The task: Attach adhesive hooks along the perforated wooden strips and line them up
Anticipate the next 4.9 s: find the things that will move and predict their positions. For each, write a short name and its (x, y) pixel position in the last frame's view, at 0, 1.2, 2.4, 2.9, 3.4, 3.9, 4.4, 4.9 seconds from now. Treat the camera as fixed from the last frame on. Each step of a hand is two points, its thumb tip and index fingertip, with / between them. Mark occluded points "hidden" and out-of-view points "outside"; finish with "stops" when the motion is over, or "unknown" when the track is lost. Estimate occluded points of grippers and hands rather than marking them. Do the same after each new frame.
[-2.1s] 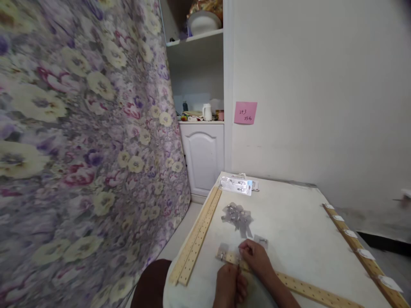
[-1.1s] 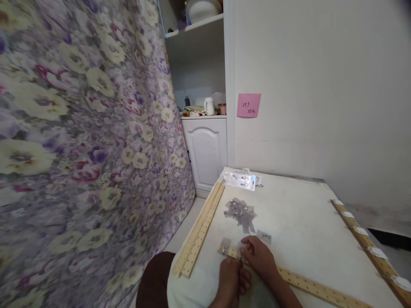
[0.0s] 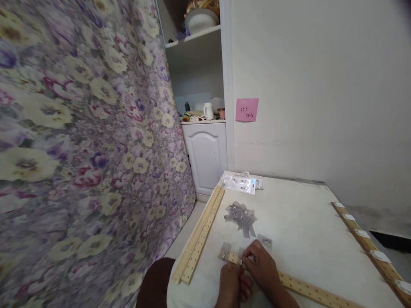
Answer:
clear adhesive hook: (242, 258) (232, 247) stops
clear adhesive hook: (265, 241) (265, 241) (265, 241) (263, 237) (265, 247) (259, 254) (260, 258) (257, 272)
left hand: (244, 262)/(246, 271) (239, 268)/(242, 272) (246, 277)/(244, 281) unknown
right hand: (247, 258)/(246, 260) (257, 262)/(255, 257) (264, 260)/(261, 254) (272, 239)/(269, 240) (274, 248)/(271, 250) (267, 261)/(261, 262) (269, 254)/(266, 251) (260, 262)/(254, 262)

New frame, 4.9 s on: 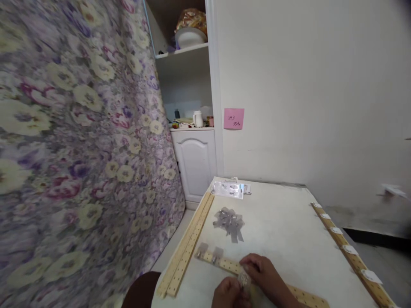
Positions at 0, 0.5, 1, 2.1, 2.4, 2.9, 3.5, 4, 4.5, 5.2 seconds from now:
clear adhesive hook: (243, 277) (234, 266) (233, 263) (233, 261) (233, 261) (233, 262) (233, 263) (232, 263) (231, 258) (231, 258)
left hand: (239, 277)/(238, 288) (233, 270)/(231, 277) (229, 270)/(231, 275) (232, 271)/(234, 275) (232, 270)/(235, 275) (233, 270)/(235, 275) (233, 271)/(236, 276) (230, 272)/(233, 278) (229, 275)/(229, 279) (230, 270)/(229, 277)
right hand: (247, 267)/(241, 268) (237, 257)/(233, 257) (236, 256)/(231, 253) (235, 258)/(232, 253) (237, 259)/(235, 255) (240, 263)/(237, 265) (239, 263)/(237, 266) (238, 262)/(236, 265) (244, 267)/(242, 268) (239, 264)/(238, 267)

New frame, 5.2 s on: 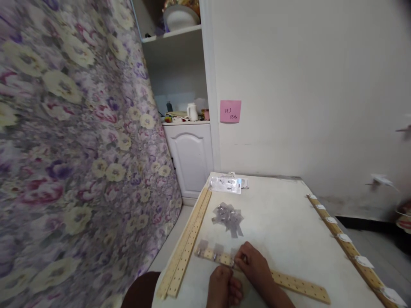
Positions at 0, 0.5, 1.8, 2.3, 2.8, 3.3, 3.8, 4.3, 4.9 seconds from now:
clear adhesive hook: hidden hidden (244, 221) (263, 236) (278, 237) (267, 239) (254, 246) (253, 253) (256, 269)
clear adhesive hook: hidden hidden hidden (261, 246) (270, 242) stops
right hand: (240, 259)/(239, 262) (257, 278)/(254, 268) (250, 223)/(249, 226) (273, 237)/(274, 239) (288, 241)/(287, 244) (276, 244)/(278, 249) (258, 255)/(262, 257) (260, 251)/(261, 253) (259, 263)/(254, 259)

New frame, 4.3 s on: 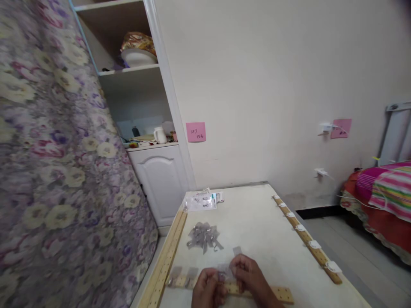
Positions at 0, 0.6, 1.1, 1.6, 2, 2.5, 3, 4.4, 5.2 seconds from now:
clear adhesive hook: (224, 274) (230, 291) (228, 286) (228, 286) (228, 286) (228, 286) (228, 287) (227, 285) (228, 283)
left hand: (220, 272)/(218, 278) (228, 298)/outside (225, 295)/(228, 306) (226, 297)/(229, 305) (226, 297)/(231, 307) (226, 297)/(231, 305) (227, 300)/outside (226, 296)/(229, 304) (225, 297)/(226, 307)
right hand: (230, 269)/(232, 271) (233, 283)/(229, 280) (234, 283)/(227, 277) (236, 285)/(228, 280) (235, 290)/(228, 284) (235, 286)/(228, 284) (235, 290)/(229, 286) (234, 286)/(228, 287) (252, 258)/(250, 262)

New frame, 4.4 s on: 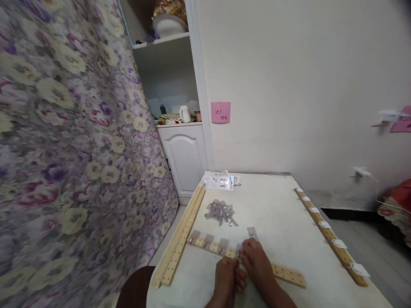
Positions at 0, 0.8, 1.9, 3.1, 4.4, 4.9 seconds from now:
clear adhesive hook: (252, 234) (252, 234) (246, 239) (248, 252) (261, 260) (259, 258)
left hand: (237, 259)/(240, 266) (237, 260)/(236, 267) (238, 244)/(236, 244) (246, 261)/(244, 262) (262, 269)/(261, 274) (259, 268)/(262, 271)
right hand: (246, 254)/(240, 253) (265, 235)/(263, 239) (253, 247)/(255, 249) (254, 247)/(254, 248) (264, 253)/(263, 253) (263, 252)/(261, 250)

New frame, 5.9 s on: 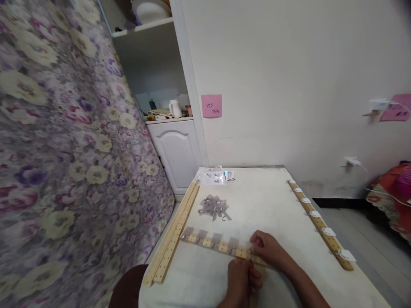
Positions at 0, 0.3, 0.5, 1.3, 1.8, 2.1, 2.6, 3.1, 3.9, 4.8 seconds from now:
left hand: (252, 265)/(254, 267) (250, 264)/(253, 265) (250, 264)/(253, 266) (252, 266)/(254, 268) (248, 262)/(252, 266) (248, 260)/(253, 266) (250, 261)/(254, 266) (249, 263)/(253, 267) (247, 261)/(249, 261) (225, 211)/(227, 215)
right hand: (254, 251)/(252, 245) (255, 252)/(253, 245) (255, 253)/(253, 245) (254, 254)/(253, 246) (259, 245)/(257, 239) (258, 254)/(256, 245) (256, 256)/(255, 248) (262, 261)/(259, 250) (265, 263)/(264, 257) (261, 238)/(262, 241)

